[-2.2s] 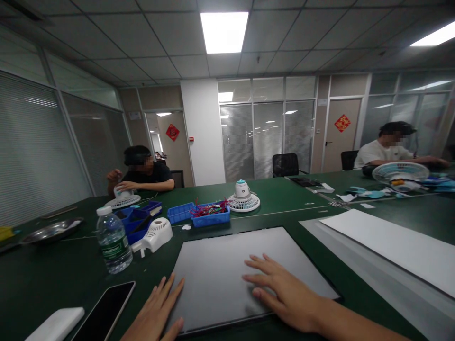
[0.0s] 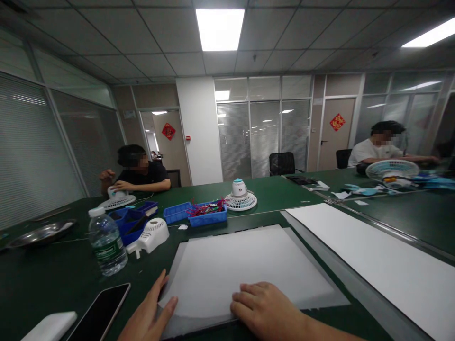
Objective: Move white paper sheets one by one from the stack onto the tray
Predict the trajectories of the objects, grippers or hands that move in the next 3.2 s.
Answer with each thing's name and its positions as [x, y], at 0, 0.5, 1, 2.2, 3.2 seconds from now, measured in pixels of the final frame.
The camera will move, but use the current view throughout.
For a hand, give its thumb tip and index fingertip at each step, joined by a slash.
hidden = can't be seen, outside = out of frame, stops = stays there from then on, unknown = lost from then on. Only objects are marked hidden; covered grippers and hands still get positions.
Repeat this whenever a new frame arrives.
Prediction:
opaque white sheet: [373, 255] [373, 255] [373, 255] [305, 234] [245, 274]
translucent paper sheet: [249, 275] [241, 273] [241, 273] [237, 275] hidden
left hand: [169, 295]/[164, 275] [174, 307]/[175, 287] [176, 307]/[178, 287] [180, 324]/[181, 280] [180, 325]/[184, 290]
right hand: [238, 320]/[236, 312] [231, 325]/[226, 317] [247, 325]/[233, 306] [315, 259]/[296, 249] [303, 262]/[301, 252]

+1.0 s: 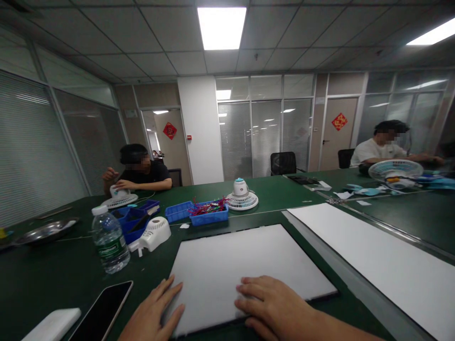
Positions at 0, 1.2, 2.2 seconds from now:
opaque white sheet: [375, 254] [308, 234] [248, 273]
left hand: [179, 305]/[180, 285] [183, 322]/[184, 278] [183, 323]/[187, 288]
right hand: [250, 323]/[236, 305] [318, 259]/[299, 248] [306, 262]/[304, 251]

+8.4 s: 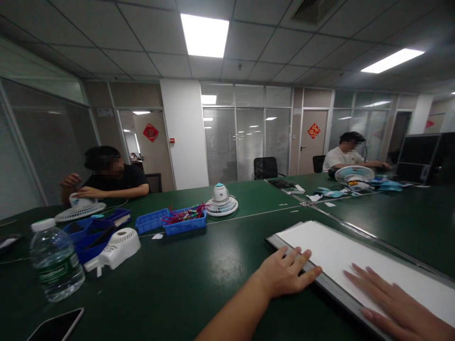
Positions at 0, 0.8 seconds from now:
flat black tray: [348, 279] [329, 280]
opaque white sheet: [359, 263] [351, 254]
left hand: [307, 281]/[319, 271] [299, 278]/[304, 269]
right hand: [366, 304]/[350, 271] [339, 288]/[330, 260]

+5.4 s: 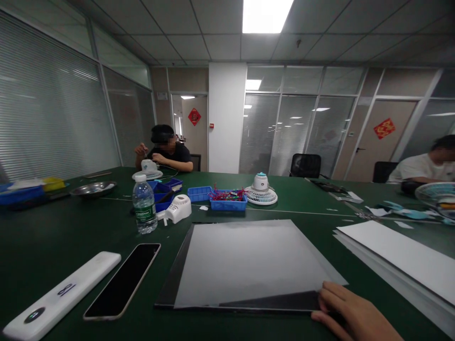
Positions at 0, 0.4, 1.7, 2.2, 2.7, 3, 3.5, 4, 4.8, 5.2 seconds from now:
opaque white sheet: [402, 256] [402, 256] [402, 256] [402, 256] [417, 262] [431, 268] [306, 266] [293, 271] [297, 268] [297, 268]
translucent paper sheet: [252, 260] [267, 263] [254, 267] [266, 265] [269, 267] [276, 269] [276, 269] hidden hidden hidden
right hand: [315, 313]/[321, 317] [348, 306]/[352, 306] [342, 281]/[337, 264] [407, 264]/[416, 257] unknown

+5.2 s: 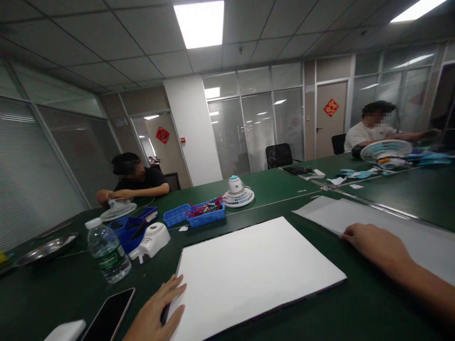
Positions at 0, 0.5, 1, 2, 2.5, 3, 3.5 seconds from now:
translucent paper sheet: [348, 242] [311, 254] [268, 263] [244, 273] [244, 273] hidden hidden
translucent paper sheet: hidden [388, 241] [388, 241] [394, 242] [339, 248] [270, 260] [250, 266]

